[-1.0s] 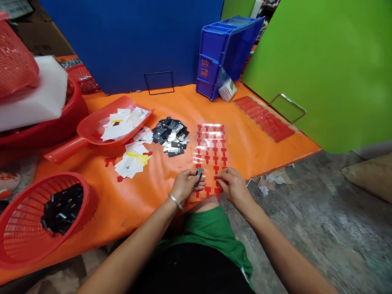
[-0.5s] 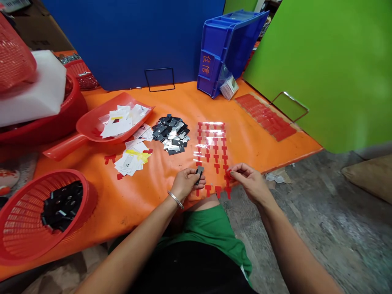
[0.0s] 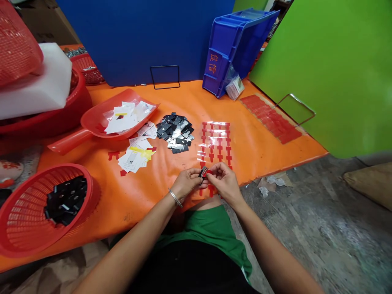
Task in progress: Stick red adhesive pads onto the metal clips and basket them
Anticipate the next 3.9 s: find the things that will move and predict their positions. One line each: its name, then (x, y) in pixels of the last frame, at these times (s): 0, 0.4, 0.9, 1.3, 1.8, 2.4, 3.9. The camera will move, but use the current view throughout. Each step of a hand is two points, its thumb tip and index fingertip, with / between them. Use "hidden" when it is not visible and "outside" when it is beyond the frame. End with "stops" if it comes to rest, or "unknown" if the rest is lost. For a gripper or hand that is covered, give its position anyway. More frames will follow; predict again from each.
left hand: (207, 179)/(207, 174) (206, 179)/(206, 174) (206, 179)/(207, 173) (207, 175)/(206, 174) (206, 176)/(206, 174) (206, 176)/(206, 174) (129, 178)/(138, 177)
right hand: (207, 173)/(212, 172) (205, 172)/(211, 172) (205, 172)/(211, 172) (206, 172)/(209, 173) (208, 168)/(209, 170) (205, 168)/(211, 161) (185, 146)/(182, 148)

